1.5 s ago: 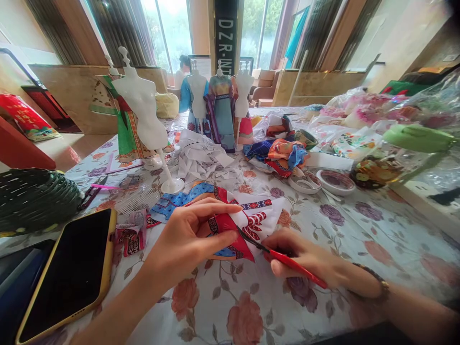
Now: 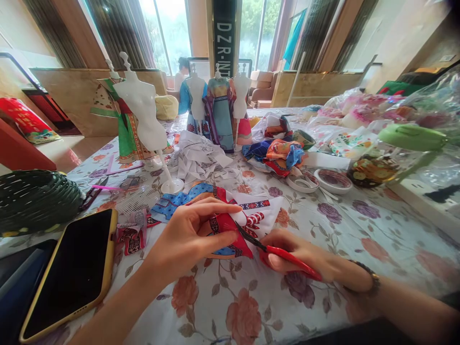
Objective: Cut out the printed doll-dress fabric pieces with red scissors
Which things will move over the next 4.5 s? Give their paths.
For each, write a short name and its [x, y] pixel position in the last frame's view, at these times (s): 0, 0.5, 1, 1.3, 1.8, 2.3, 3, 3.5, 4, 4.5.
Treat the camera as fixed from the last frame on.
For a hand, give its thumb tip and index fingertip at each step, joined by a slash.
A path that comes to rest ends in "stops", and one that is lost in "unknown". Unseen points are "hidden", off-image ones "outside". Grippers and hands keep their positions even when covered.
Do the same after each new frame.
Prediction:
red-handled scissors: [272, 251] [274, 252] [273, 252] [272, 251] [272, 251] [273, 252] [277, 263] [279, 269] [270, 262] [275, 245]
left hand: [243, 234]/[245, 212] [243, 236]/[244, 213] [243, 235]/[245, 213] [242, 233]/[244, 212] [238, 225]/[244, 213] [236, 222]/[246, 212] [236, 227]/[244, 213] [237, 228]/[247, 217] [233, 224]/[242, 209] [233, 220]/[240, 207]
right hand: [261, 257]/[286, 267] [259, 257]/[285, 265] [258, 262]/[286, 267] [261, 260]/[286, 268] [263, 258]/[284, 273] [266, 258]/[289, 278] [276, 254]/[294, 293] [275, 270]/[296, 305] [263, 277]/[281, 307] [281, 251]/[280, 271]

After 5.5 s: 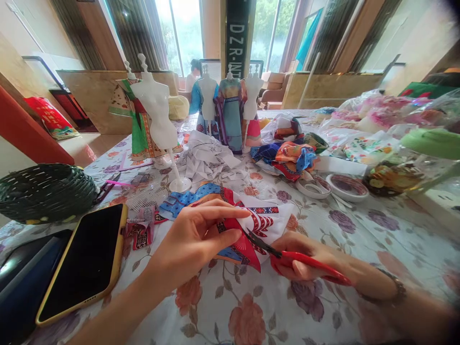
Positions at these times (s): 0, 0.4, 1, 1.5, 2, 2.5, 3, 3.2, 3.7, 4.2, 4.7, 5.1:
red-handled scissors: [286, 257] [286, 257] [284, 256] [281, 255] [279, 255] [279, 254] [280, 255] [280, 255] [280, 255] [278, 255] stops
left hand: [245, 230]/[254, 215] [246, 231]/[255, 216] [247, 234]/[256, 221] [248, 233]/[254, 219] [247, 229]/[254, 218] [246, 229]/[252, 217] [245, 231]/[253, 218] [245, 230]/[253, 218] [247, 229]/[253, 216] [244, 230]/[252, 216] [239, 224]/[248, 215] [238, 225]/[243, 215]
right hand: [280, 272]/[295, 275] [281, 272]/[294, 275] [283, 269]/[297, 276] [278, 266]/[294, 274] [276, 264]/[294, 273] [278, 266]/[295, 274] [279, 265]/[294, 272] [280, 265]/[294, 273] [275, 267]/[296, 274] stops

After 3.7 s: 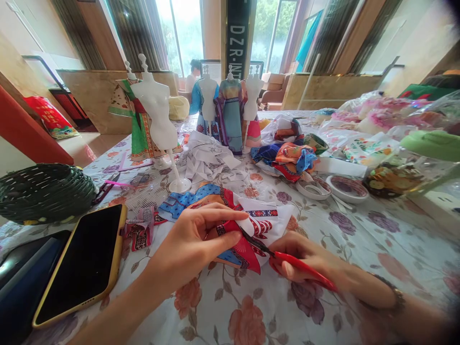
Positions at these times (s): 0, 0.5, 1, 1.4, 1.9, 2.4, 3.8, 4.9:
red-handled scissors: [280, 257] [278, 257] [277, 257] [275, 259] [276, 260] [277, 262] [281, 274] [281, 274]
printed red, blue and white fabric sheet: [236, 227] [234, 228] [233, 229] [232, 233] [233, 234] [234, 234] [236, 239] [236, 238]
left hand: [247, 231]/[253, 218] [244, 232]/[253, 218] [240, 226]/[248, 216] [238, 227]/[243, 217] [239, 229]/[244, 219] [239, 233]/[243, 234] [247, 241]/[245, 247] [243, 239]/[244, 247]
right hand: [275, 269]/[296, 276] [270, 268]/[295, 275] [271, 270]/[288, 278] [272, 268]/[289, 282] [270, 268]/[288, 282] [275, 269]/[287, 284] [287, 282]/[295, 302] [276, 294]/[296, 307]

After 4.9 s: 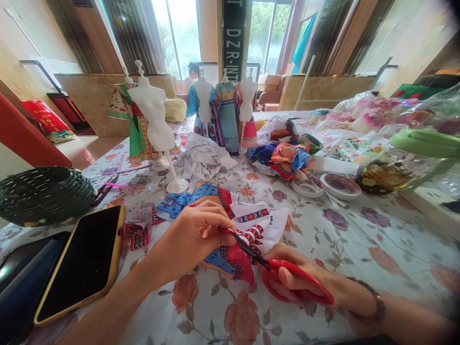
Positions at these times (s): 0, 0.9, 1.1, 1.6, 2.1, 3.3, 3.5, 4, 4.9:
left hand: [237, 235]/[238, 242] [238, 236]/[239, 232] [237, 233]/[239, 230] [239, 237]/[245, 231] [240, 232]/[241, 231] [240, 232]/[241, 235] [239, 231]/[240, 235] [240, 234]/[242, 233] [240, 232]/[238, 240]
right hand: [268, 286]/[288, 299] [272, 270]/[296, 302] [277, 265]/[294, 305] [278, 267]/[291, 305] [278, 265]/[297, 302] [281, 275]/[290, 302] [278, 275]/[292, 305] [283, 274]/[295, 306] [283, 278]/[284, 293]

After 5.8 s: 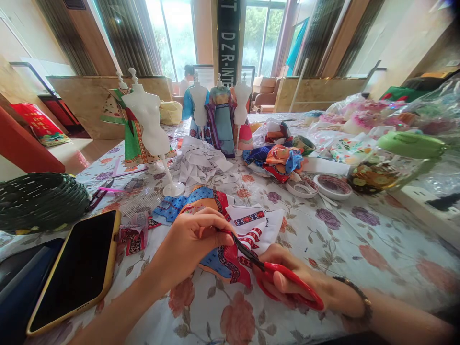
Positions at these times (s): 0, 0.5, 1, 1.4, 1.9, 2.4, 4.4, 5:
red-handled scissors: [267, 269] [268, 259] [272, 246] [281, 226] [285, 222] [284, 218] [283, 224] [299, 224]
printed red, blue and white fabric sheet: [226, 236] [226, 240] [229, 237] [229, 224] [236, 229] [232, 234] [229, 242] [247, 250]
left hand: [234, 235]/[237, 238] [232, 230]/[238, 226] [235, 239]/[234, 235] [254, 272]/[266, 264] [235, 246]/[243, 237] [160, 232]/[151, 212] [199, 264]/[205, 267] [260, 240]/[252, 256]
right hand: [263, 289]/[282, 297] [279, 263]/[278, 297] [260, 253]/[242, 261] [256, 245]/[244, 239] [255, 234]/[252, 221] [258, 233]/[253, 223] [265, 234]/[261, 236] [270, 251]/[259, 227]

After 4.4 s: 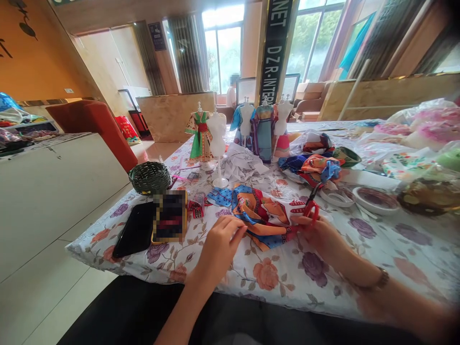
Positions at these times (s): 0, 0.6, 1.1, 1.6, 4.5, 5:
red-handled scissors: [309, 210] [322, 209] [312, 219] [310, 206] hidden hidden
printed red, blue and white fabric sheet: [264, 217] [278, 224] [272, 221] [270, 218] [251, 200] [260, 209]
left hand: [243, 225]/[245, 230] [289, 220]/[280, 231] [281, 221]/[272, 222] [274, 194]/[275, 203] [247, 189]/[254, 198] [250, 189]/[251, 195]
right hand: [293, 215]/[290, 218] [295, 224]/[289, 210] [285, 229]/[282, 215] [292, 219]/[298, 219] unknown

